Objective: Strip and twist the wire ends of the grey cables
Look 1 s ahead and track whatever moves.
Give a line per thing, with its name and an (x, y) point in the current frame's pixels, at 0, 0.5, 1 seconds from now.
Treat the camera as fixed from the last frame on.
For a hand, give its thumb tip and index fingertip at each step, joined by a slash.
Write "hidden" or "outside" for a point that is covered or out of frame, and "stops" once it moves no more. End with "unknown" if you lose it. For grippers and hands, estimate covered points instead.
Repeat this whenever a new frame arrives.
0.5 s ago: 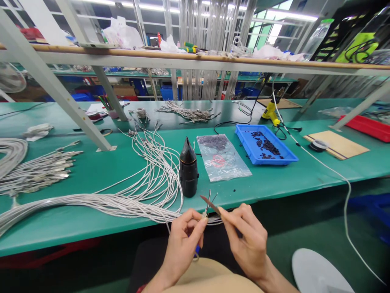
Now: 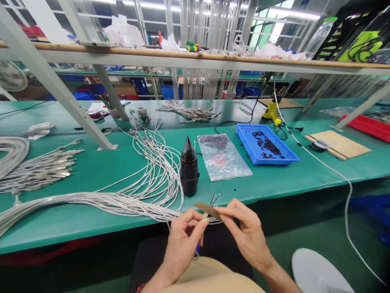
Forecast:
flat metal blade: (208, 209) (208, 211) (239, 192)
right hand: (222, 215)/(214, 210) (222, 214)/(214, 210) (244, 196)/(239, 191)

